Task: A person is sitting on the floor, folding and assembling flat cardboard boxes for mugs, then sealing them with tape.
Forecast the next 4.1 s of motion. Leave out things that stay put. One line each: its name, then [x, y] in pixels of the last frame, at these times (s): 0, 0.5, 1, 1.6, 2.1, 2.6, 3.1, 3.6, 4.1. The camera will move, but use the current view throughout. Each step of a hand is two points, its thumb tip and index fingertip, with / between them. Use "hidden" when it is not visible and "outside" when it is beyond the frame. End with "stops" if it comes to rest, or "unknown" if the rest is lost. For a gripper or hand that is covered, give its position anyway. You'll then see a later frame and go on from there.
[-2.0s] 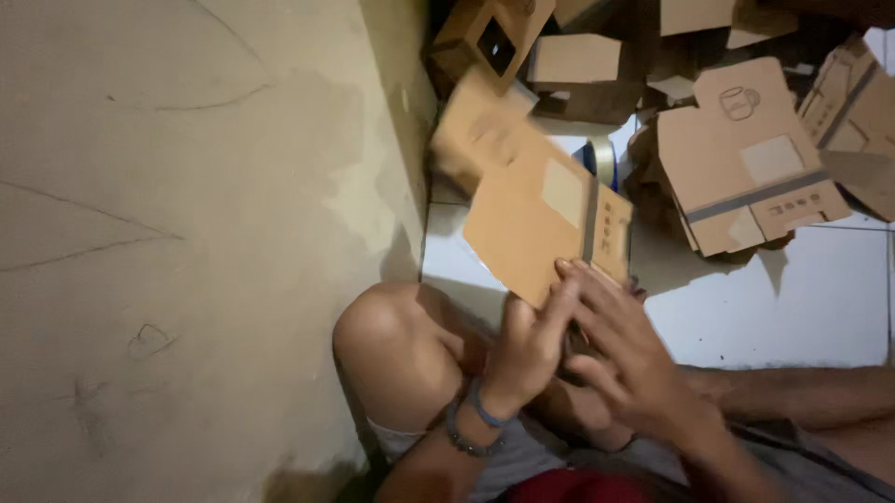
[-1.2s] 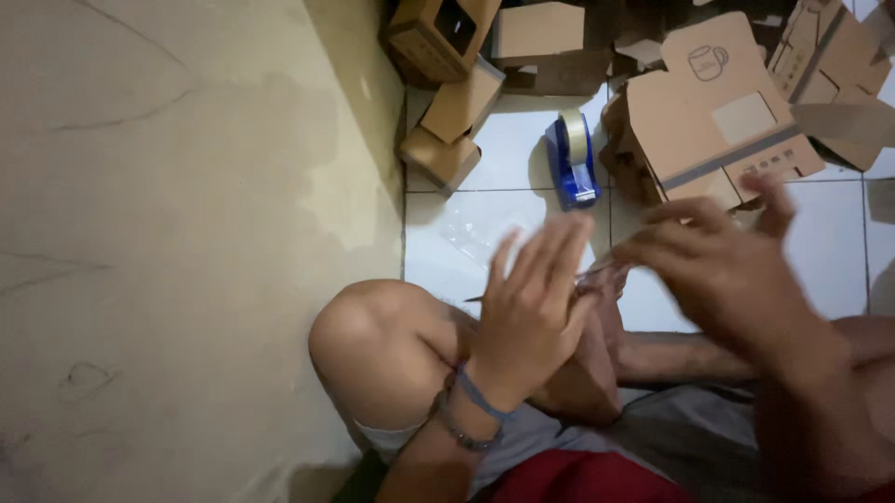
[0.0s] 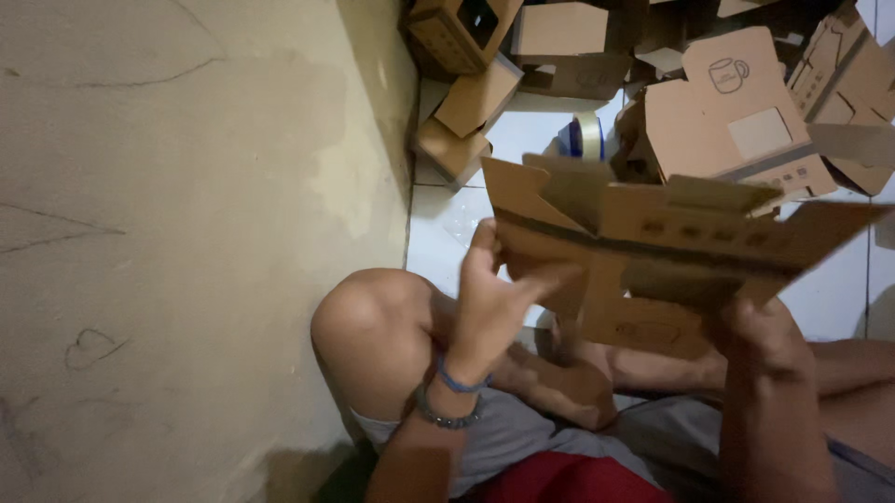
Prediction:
brown cardboard mug box: [650, 251] [640, 235] [679, 271] [703, 306] [653, 332] [680, 323] [674, 338] [638, 281] [624, 259]
left hand: [576, 273]/[536, 229] [614, 292]/[478, 199] [633, 330]/[560, 198] [670, 343]/[620, 226] [598, 291]/[577, 309] [606, 292]/[587, 256] [602, 322]/[594, 312] [616, 291]/[584, 233] [653, 326]/[595, 224]
right hand: [732, 271]/[725, 265] [726, 240]/[691, 229] [801, 264]/[731, 204] [780, 256]/[750, 211] [730, 251]/[690, 278] [748, 273]/[700, 248] [751, 265]/[718, 247] [787, 251]/[777, 228] [664, 311]/[671, 249]

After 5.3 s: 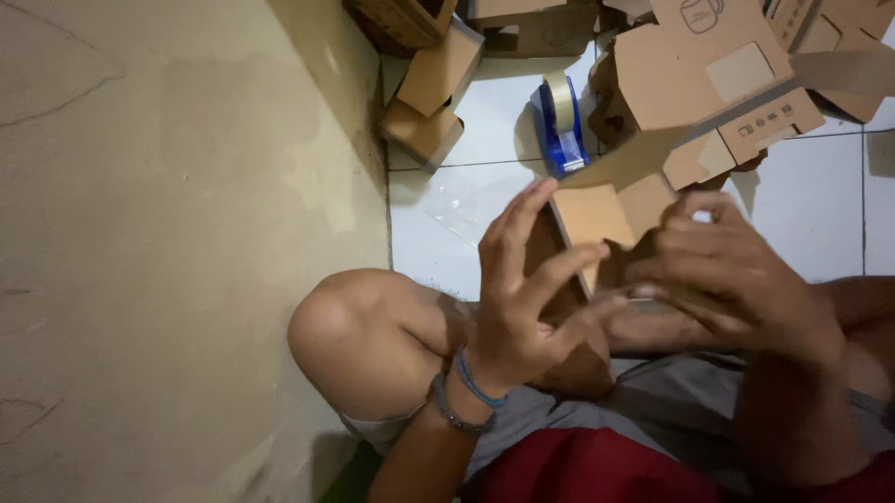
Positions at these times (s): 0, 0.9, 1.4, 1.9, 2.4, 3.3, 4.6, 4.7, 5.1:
brown cardboard mug box: [615, 238] [521, 202] [562, 226] [596, 204] [560, 227] [505, 190] [457, 199] stops
left hand: [623, 305]/[605, 254] [539, 247]/[541, 230] [616, 300]/[616, 271] [607, 290]/[604, 250] [596, 308]/[596, 249] [532, 256]/[520, 215] [501, 258]/[468, 204] stops
right hand: [642, 308]/[623, 287] [629, 272]/[613, 263] [645, 245]/[610, 201] [628, 235]/[653, 171] [610, 254]/[623, 159] [624, 193]/[583, 167] [571, 163]/[568, 160] [575, 163]/[571, 162] [578, 178]/[576, 181]

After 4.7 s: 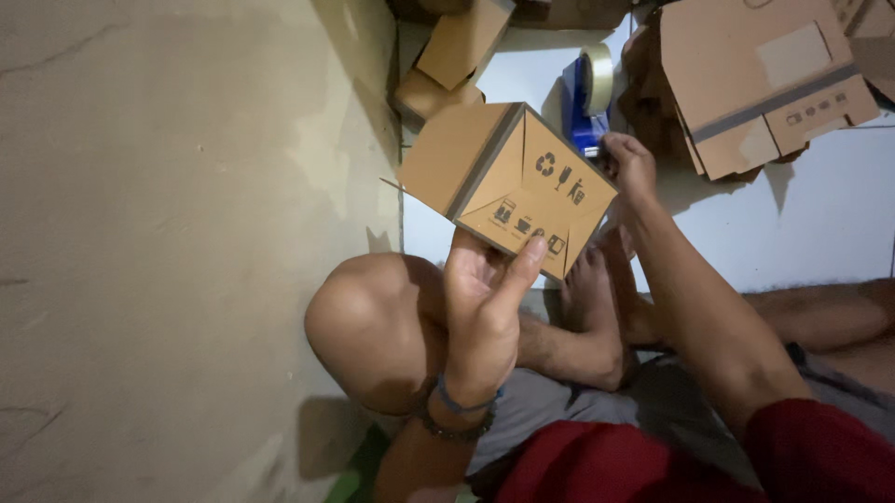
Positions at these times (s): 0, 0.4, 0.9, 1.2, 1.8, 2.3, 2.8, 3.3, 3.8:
brown cardboard mug box: [509, 186] [507, 184] [504, 184] [505, 182] [516, 190] [529, 198] [516, 187] [502, 179] [540, 199]
left hand: [558, 256]/[518, 194] [556, 254]/[518, 194] [555, 251]/[516, 191] [559, 253]/[518, 194] [549, 250]/[516, 197] [551, 248]/[525, 199] [570, 255]/[560, 215] [601, 270]/[588, 246] [545, 248]/[539, 207]
right hand: [608, 147]/[603, 146] [611, 164]/[608, 167] [621, 169]/[612, 178] [607, 171]/[597, 179] [598, 168]/[590, 177] [598, 187]/[598, 185] [642, 245]/[654, 161] [609, 227]/[630, 191] [621, 268]/[630, 192]

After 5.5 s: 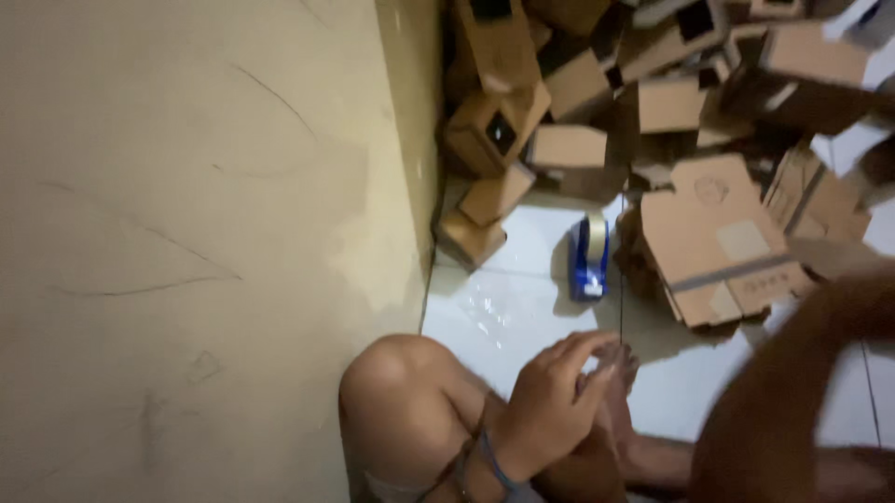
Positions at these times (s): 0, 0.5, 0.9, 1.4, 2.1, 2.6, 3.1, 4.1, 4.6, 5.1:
brown cardboard mug box: [719, 238] [719, 237] [732, 231] [766, 229] [680, 351] [684, 314] [672, 336] [653, 355] [701, 430] outside
left hand: [609, 373]/[617, 344] [618, 397]/[623, 358] [610, 426]/[614, 372] [612, 424]/[618, 371] [551, 379]/[554, 353] [658, 413]/[664, 375] [636, 390]/[575, 299] [650, 378]/[575, 285] [667, 399]/[599, 314] outside/[576, 436]
right hand: outside/[881, 270] [687, 314]/[697, 293] [691, 301]/[715, 275] [750, 298]/[744, 280] [770, 339]/[780, 324] [657, 361]/[737, 275] [702, 400]/[690, 351] [708, 351]/[683, 312] [797, 385]/[730, 352] [733, 435]/[706, 476]

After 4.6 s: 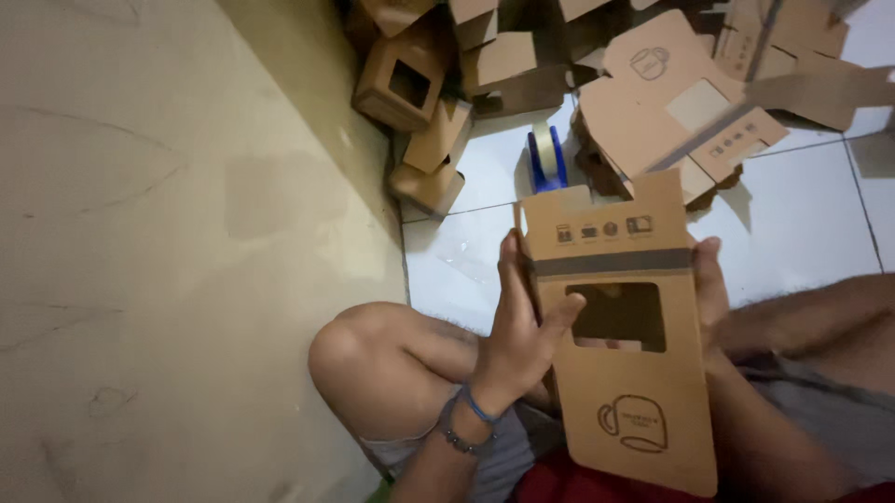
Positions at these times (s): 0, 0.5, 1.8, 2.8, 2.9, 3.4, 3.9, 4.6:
brown cardboard mug box: [618, 321] [624, 428] [492, 291] [582, 273] [586, 287] [569, 271] [557, 276] [558, 262]
left hand: [577, 301]/[515, 233] [543, 434]/[505, 361] [466, 299]/[465, 259] [568, 313]/[539, 238] [570, 321]/[548, 248] [546, 293]/[523, 239] [551, 296]/[541, 271] [536, 293]/[540, 298]
right hand: [716, 247]/[646, 233] [679, 312]/[662, 359] [602, 243]/[600, 228] [632, 273]/[628, 280] [621, 276]/[617, 277] [591, 290]/[592, 295] [589, 298]/[576, 289] [597, 285]/[611, 281]

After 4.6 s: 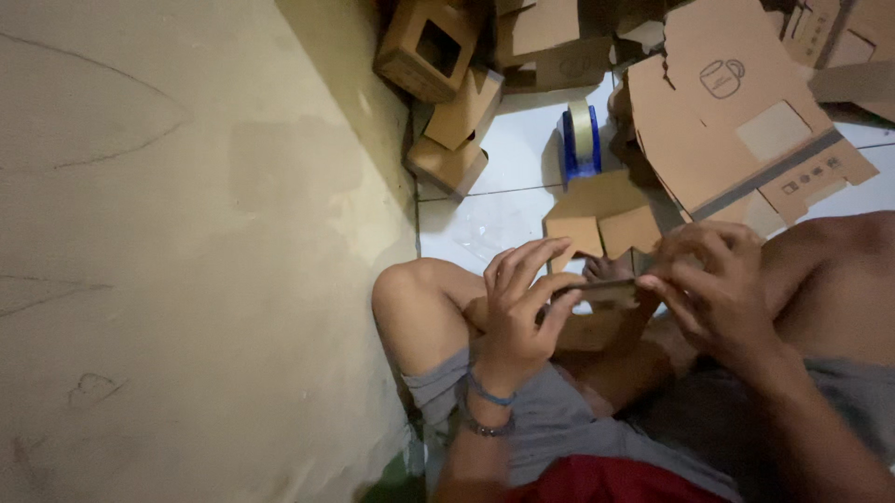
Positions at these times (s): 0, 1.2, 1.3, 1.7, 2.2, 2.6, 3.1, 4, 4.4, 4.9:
brown cardboard mug box: [601, 258] [601, 264] [596, 265] [601, 250] [591, 264] [588, 264] [574, 263] [500, 214] [504, 221] [509, 221]
blue tape dispenser: [580, 142] [580, 142] [580, 142] [580, 142] [580, 142] [580, 142] [580, 142] [580, 142] [568, 149] [559, 148]
left hand: [575, 293]/[578, 298] [615, 326]/[621, 299] [620, 327]/[624, 302] [628, 318]/[620, 283] [617, 327]/[610, 296] [609, 331]/[599, 290] [601, 330]/[601, 296] [504, 237]/[495, 211] [514, 241]/[502, 216] [527, 248]/[512, 223]
right hand: [642, 287]/[657, 284] [681, 297]/[649, 233] [657, 300]/[633, 243] [636, 271]/[656, 222] [625, 286]/[633, 222] [634, 274]/[621, 228] [618, 290]/[603, 245] [597, 184]/[600, 189] [559, 197]/[593, 169] [570, 181]/[574, 179]

